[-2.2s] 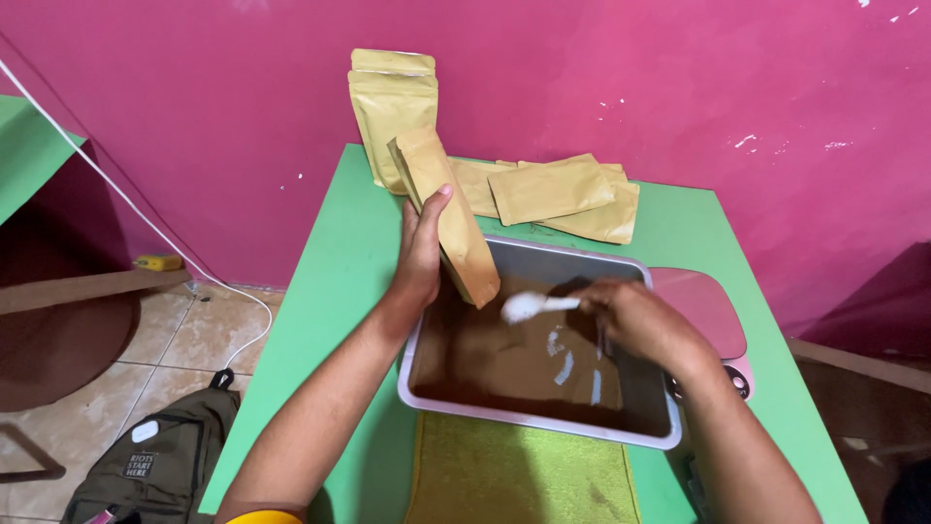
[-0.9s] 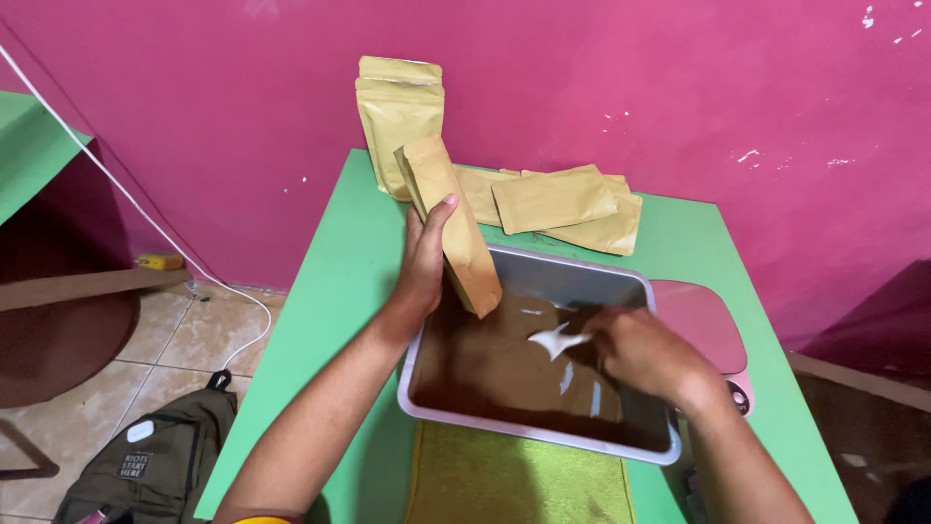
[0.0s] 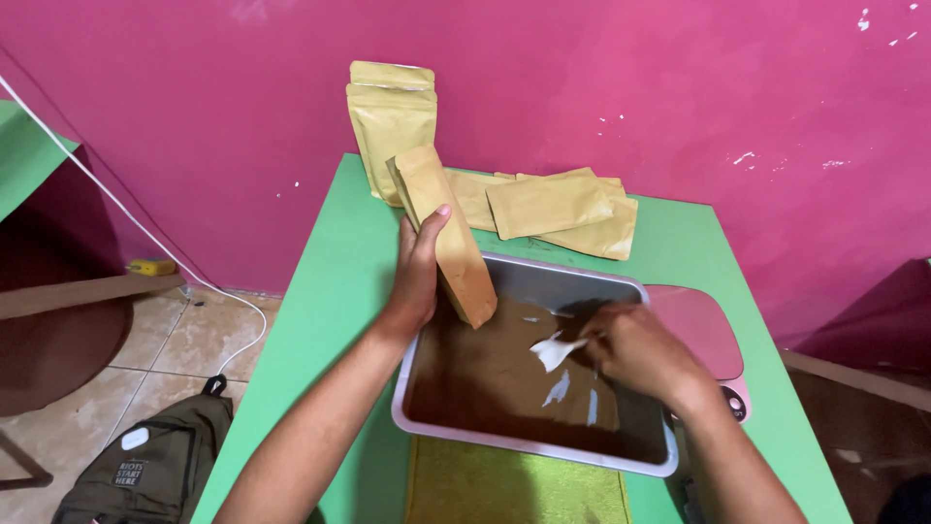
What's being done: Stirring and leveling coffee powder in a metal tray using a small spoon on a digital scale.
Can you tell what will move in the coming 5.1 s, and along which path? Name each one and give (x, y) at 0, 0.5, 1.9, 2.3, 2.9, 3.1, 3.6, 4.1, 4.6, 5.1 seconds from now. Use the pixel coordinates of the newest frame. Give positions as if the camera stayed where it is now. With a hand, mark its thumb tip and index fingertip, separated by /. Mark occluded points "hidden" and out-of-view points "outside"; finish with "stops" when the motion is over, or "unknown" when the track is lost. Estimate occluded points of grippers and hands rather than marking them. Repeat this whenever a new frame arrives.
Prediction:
small white plastic spoon: (563, 349) (533, 367) (549, 375) (548, 375) (545, 372) (546, 368) (542, 352) stops
right hand: (585, 344)/(580, 341) (549, 357)/(543, 364) (555, 379)/(544, 374) (553, 378)/(544, 374) (548, 373)/(548, 373) (552, 368)/(551, 371) (553, 354)/(551, 354) (554, 354)/(548, 351) (561, 353)/(549, 351) (570, 353)/(554, 348)

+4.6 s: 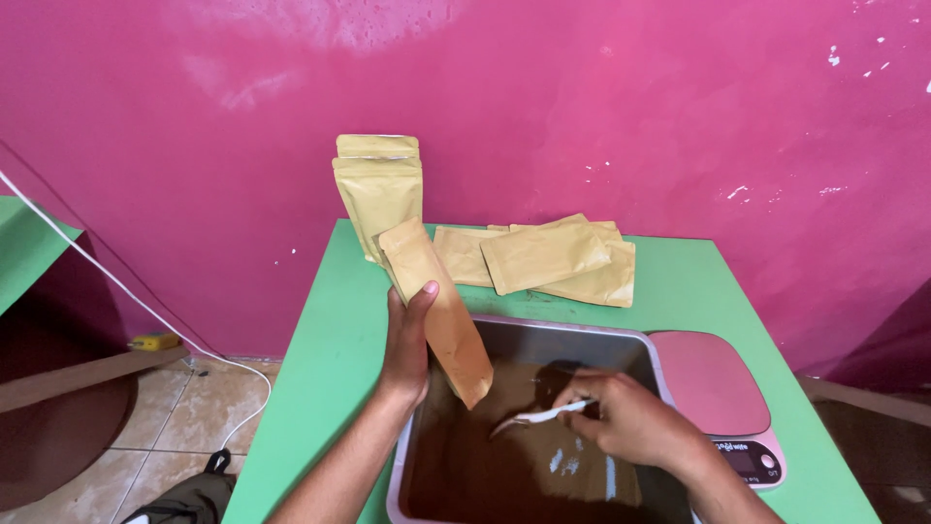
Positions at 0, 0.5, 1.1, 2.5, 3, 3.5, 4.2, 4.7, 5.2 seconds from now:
small white plastic spoon: (538, 416) (540, 418) (571, 448) (561, 427) (578, 416) (560, 412) (587, 418) (592, 431) (549, 462)
right hand: (564, 416)/(552, 414) (573, 417)/(556, 411) (591, 453)/(573, 454) (589, 425)/(574, 422) (605, 412)/(599, 408) (584, 419)/(570, 412) (616, 411)/(606, 414) (627, 425)/(611, 426) (570, 459)/(557, 468)

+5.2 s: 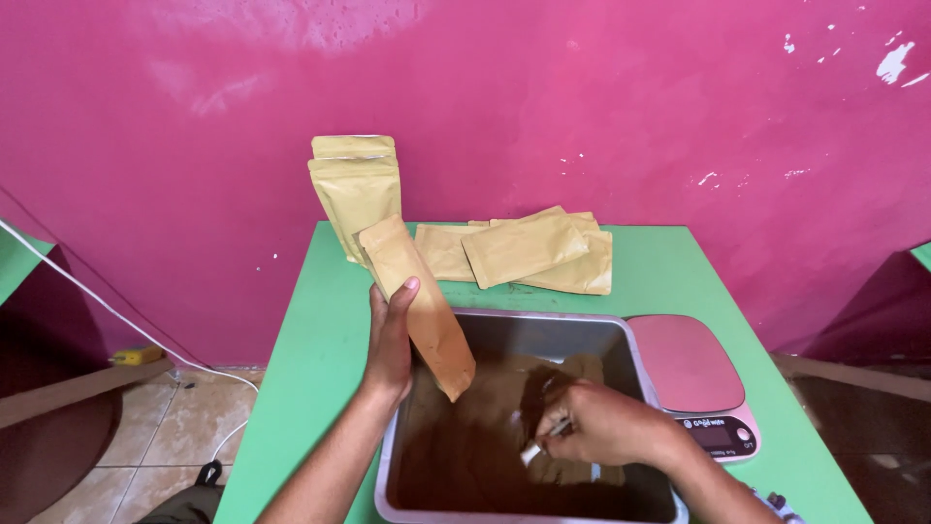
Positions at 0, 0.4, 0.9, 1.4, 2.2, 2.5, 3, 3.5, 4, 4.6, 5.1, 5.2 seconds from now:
small white plastic spoon: (535, 448) (534, 447) (536, 419) (549, 419) (535, 393) (535, 410) (521, 409) (563, 404) (532, 454) (556, 391) (551, 394) (531, 432)
left hand: (410, 282)/(405, 263) (410, 282)/(405, 263) (409, 281)/(405, 264) (411, 282)/(406, 263) (411, 283)/(404, 263) (411, 281)/(404, 263) (411, 282)/(404, 263) (431, 291)/(403, 246) (422, 291)/(426, 262) stops
right hand: (555, 444)/(543, 453) (557, 440)/(539, 446) (582, 412)/(576, 428) (575, 411)/(547, 418) (568, 387)/(552, 385) (566, 402)/(542, 401) (565, 404)/(545, 412) (579, 399)/(576, 400) (540, 448)/(534, 452) (585, 381)/(580, 385) (573, 386)/(570, 385) (544, 423)/(533, 434)

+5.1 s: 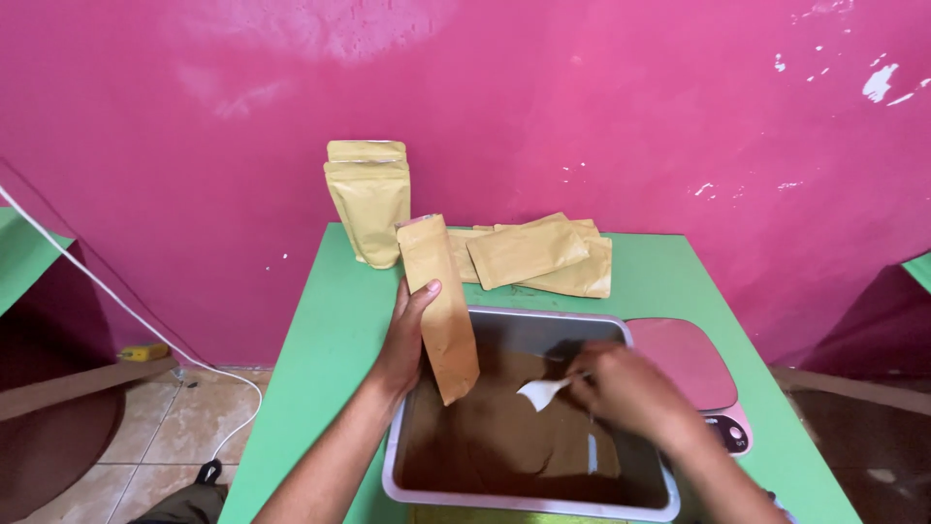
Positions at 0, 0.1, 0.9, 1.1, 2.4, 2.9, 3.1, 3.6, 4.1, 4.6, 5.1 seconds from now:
small white plastic spoon: (551, 389) (531, 424) (536, 445) (540, 398) (551, 370) (533, 370) (517, 398) (544, 386) (555, 373) (555, 366) (534, 410)
right hand: (572, 381)/(569, 380) (544, 416)/(534, 426) (551, 429)/(539, 439) (569, 391)/(556, 390) (589, 364)/(580, 362) (563, 378)/(556, 378) (552, 393)/(545, 396) (575, 381)/(565, 384) (583, 376)/(579, 372) (576, 366)/(576, 363) (548, 408)/(551, 401)

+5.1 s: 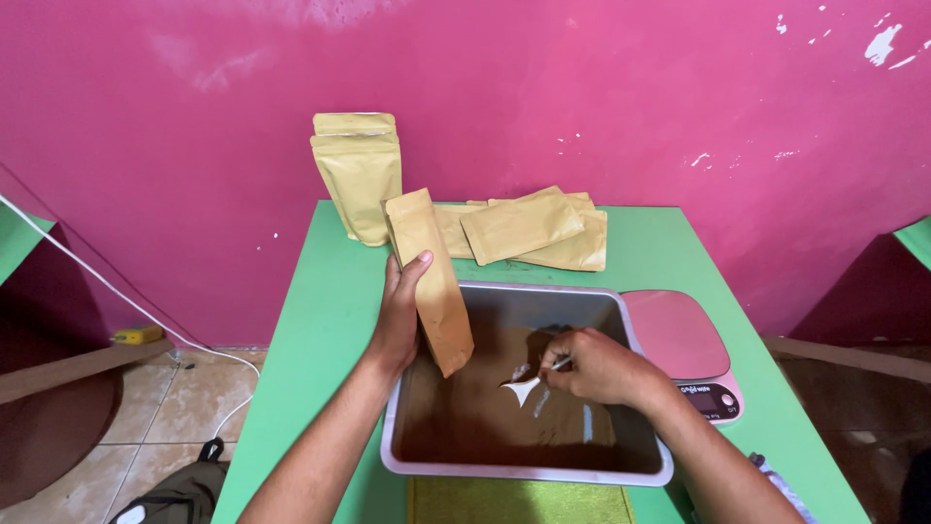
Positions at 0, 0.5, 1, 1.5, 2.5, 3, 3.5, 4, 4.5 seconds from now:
small white plastic spoon: (529, 384) (526, 347) (524, 367) (524, 366) (524, 366) (526, 365) (523, 366) (508, 328) (572, 375)
left hand: (425, 253)/(421, 241) (432, 253)/(420, 240) (431, 253)/(420, 242) (430, 253)/(419, 242) (440, 256)/(424, 242) (440, 256)/(422, 242) (445, 257)/(422, 240) (428, 245)/(409, 241) (426, 247)/(406, 243)
right hand: (543, 382)/(546, 376) (554, 351)/(548, 344) (546, 365)/(546, 362) (545, 365)/(545, 362) (545, 361)/(546, 359) (544, 364)/(545, 359) (546, 366)/(543, 362) (523, 326)/(522, 321) (588, 368)/(600, 357)

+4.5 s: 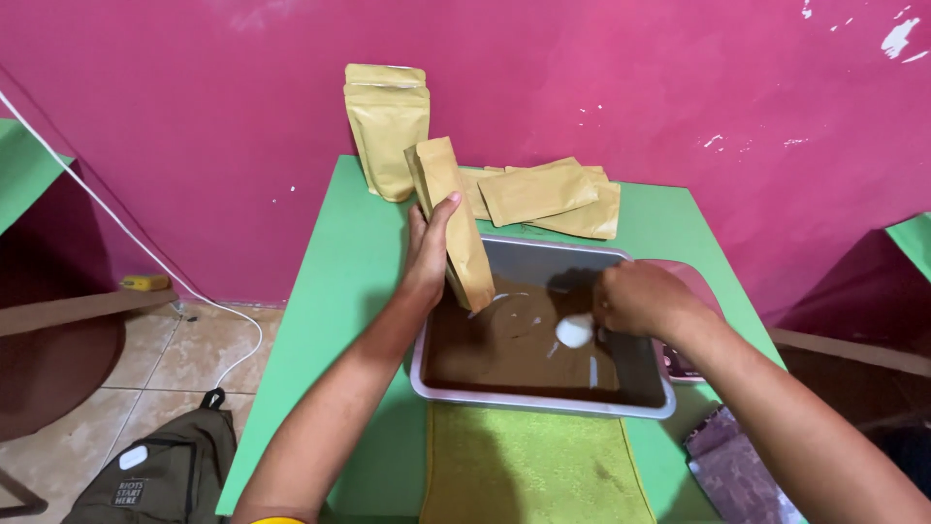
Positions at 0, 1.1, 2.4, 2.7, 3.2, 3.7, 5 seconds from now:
kraft paper pouch: (452, 224) (458, 227) (468, 233) stops
small white plastic spoon: (580, 327) (530, 306) (541, 311) (540, 313) (543, 305) (543, 342) (539, 325)
left hand: (459, 190)/(433, 192) (472, 190)/(439, 190) (480, 200)/(450, 186) (478, 199)/(450, 184) (474, 202)/(447, 185) stops
right hand: (596, 321)/(607, 312) (549, 305)/(549, 297) (555, 310)/(553, 308) (557, 313)/(553, 310) (565, 311)/(564, 307) (562, 336)/(546, 332) (560, 327)/(555, 322)

